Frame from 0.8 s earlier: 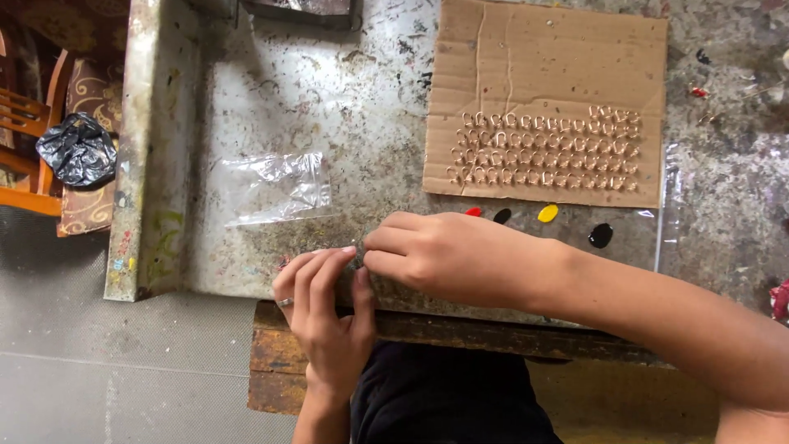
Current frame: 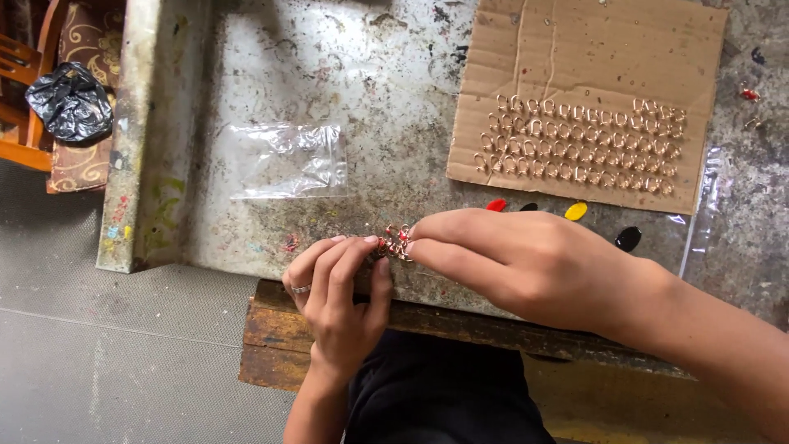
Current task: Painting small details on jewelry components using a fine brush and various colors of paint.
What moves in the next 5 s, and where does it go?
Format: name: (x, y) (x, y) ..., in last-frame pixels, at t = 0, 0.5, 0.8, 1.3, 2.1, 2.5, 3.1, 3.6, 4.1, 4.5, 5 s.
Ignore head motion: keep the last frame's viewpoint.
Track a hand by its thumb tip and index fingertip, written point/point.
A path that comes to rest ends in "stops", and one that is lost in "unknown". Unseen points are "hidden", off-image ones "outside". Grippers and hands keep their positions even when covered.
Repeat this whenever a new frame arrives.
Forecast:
left hand: (381, 257)/(371, 244) (380, 257)/(371, 243) (382, 263)/(376, 246) (388, 265)/(379, 247) (386, 262)/(381, 247) (390, 264)/(403, 257) (385, 267)/(390, 254) (400, 271)/(405, 254) (437, 309)/(422, 257) (422, 293)/(400, 247) (455, 325)/(423, 275)
right hand: (446, 259)/(416, 248) (430, 244)/(402, 234) (653, 234)/(623, 218) (769, 129)/(780, 71) (669, 164)/(669, 147) (438, 247)/(424, 244) (413, 240)/(402, 237) (645, 249)/(628, 230) (668, 344)/(693, 334) (655, 348)/(679, 326) (642, 347)/(686, 303)

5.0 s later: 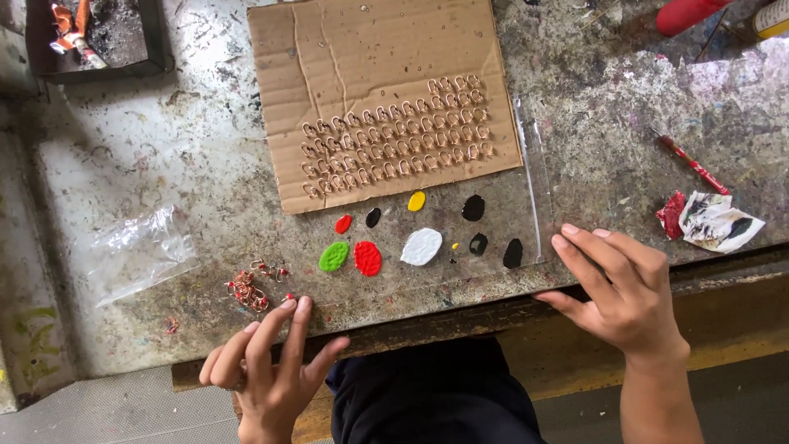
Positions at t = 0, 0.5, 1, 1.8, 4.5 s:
clear plastic bag palette with paint blobs: (425, 239) (425, 239) (429, 257) (435, 290) (315, 24)
left hand: (348, 341)/(303, 305) (337, 333)/(309, 312) (329, 329)/(313, 323) (317, 353)/(319, 356) (70, 144)/(80, 133)
right hand: (534, 295)/(556, 241) (535, 294)/(561, 244) (540, 285)/(554, 258) (559, 307)/(567, 295) unknown

